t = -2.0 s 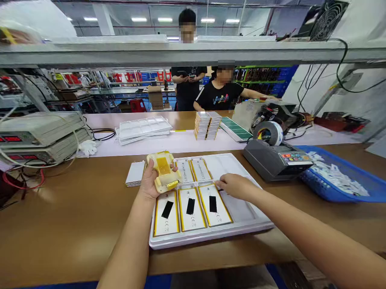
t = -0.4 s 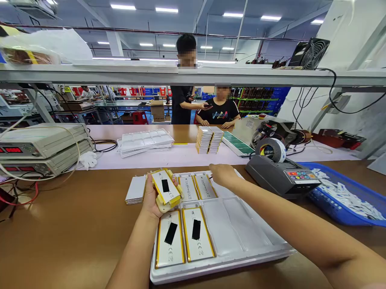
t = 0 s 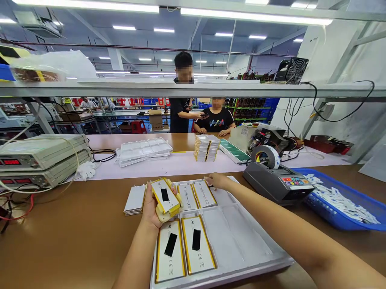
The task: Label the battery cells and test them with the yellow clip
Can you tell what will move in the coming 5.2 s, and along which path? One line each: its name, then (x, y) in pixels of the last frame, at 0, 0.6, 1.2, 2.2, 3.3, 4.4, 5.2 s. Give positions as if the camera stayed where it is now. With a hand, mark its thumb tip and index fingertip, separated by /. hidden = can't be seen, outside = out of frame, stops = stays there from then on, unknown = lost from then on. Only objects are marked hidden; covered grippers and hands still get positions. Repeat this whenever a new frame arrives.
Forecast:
yellow clip fixture: (165, 209) (166, 215) (164, 215) hidden (161, 190) (158, 201) (162, 223)
battery cell with black pad: (165, 195) (160, 203) hidden hidden hidden hidden hidden
white yellow-edged battery cell: (204, 193) (169, 193) (164, 198) hidden (133, 199) stops
battery cell with black pad: (198, 243) (198, 243) (198, 243) (198, 243) (198, 243) (198, 243) (162, 205)
black tweezers: hidden hidden (181, 190) (204, 196) (204, 195) hidden hidden
left hand: (152, 184)/(169, 183) (151, 186)/(172, 183) (162, 196)/(170, 186) unknown
right hand: (204, 181)/(208, 186) (172, 186)/(170, 186) (172, 196)/(185, 183) (205, 188)/(206, 192) (204, 189)/(206, 193) (202, 232)/(210, 237) (168, 198)/(170, 197)

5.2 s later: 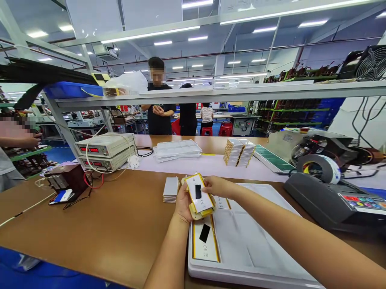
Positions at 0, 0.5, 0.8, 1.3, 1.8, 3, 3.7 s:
yellow clip fixture: (199, 207) (194, 201) (194, 201) (197, 204) (192, 201) (180, 184) (186, 188)
white yellow-edged battery cell: (221, 201) (221, 201) (221, 201) (196, 181) (190, 189) hidden (171, 183)
black tweezers: hidden hidden (229, 190) (229, 193) (229, 196) (230, 198) (220, 227)
left hand: (189, 182)/(201, 178) (178, 179)/(193, 178) (175, 180)/(192, 179) (175, 182)/(197, 178) (181, 183)/(191, 177) (183, 168)/(176, 166) (181, 183)/(185, 180)
right hand: (203, 188)/(205, 188) (230, 189)/(225, 185) (221, 184)/(227, 191) (201, 182)/(200, 181) (228, 190)/(234, 196) (233, 194)/(232, 198) (224, 221)/(222, 221)

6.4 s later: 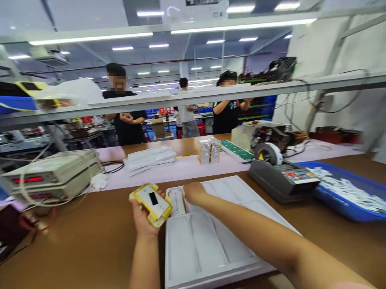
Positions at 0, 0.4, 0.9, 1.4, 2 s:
yellow clip fixture: (152, 207) (149, 209) (148, 211) (148, 215) (159, 215)
white yellow-edged battery cell: (177, 201) (177, 201) (175, 206) (168, 206) (156, 206)
left hand: (130, 203)/(149, 191) (127, 205)/(146, 191) (128, 204)/(148, 192) (131, 205)/(148, 195) (138, 204)/(157, 191)

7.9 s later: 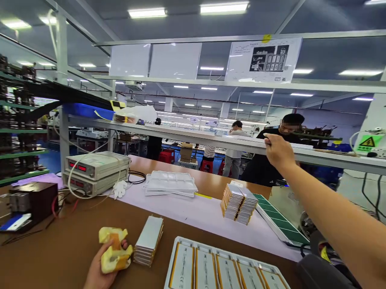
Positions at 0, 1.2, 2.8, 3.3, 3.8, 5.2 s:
yellow clip fixture: (115, 250) outside outside (194, 254) (198, 256) (200, 251)
white plastic tray of cells: (226, 277) outside hidden outside stops
left hand: (118, 244)/(122, 236) outside outside (194, 245)/(199, 234) (200, 252)/(204, 239) (202, 251)/(204, 236)
right hand: (264, 145)/(261, 141) outside unknown

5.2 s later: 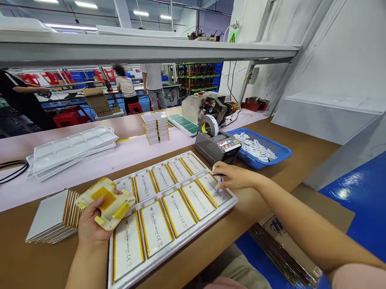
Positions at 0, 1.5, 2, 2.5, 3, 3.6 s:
yellow clip fixture: (106, 202) (104, 204) (106, 206) (104, 205) (104, 204) (100, 208)
black tweezers: (219, 174) hidden (197, 194) hidden hidden hidden
small white adhesive label: hidden (230, 157) (217, 177) (199, 204) stops
right hand: (218, 185)/(217, 180) (233, 156)/(235, 163) (197, 206)/(195, 197) (216, 166)/(210, 163) (234, 149)/(233, 141) (232, 156)/(235, 163)

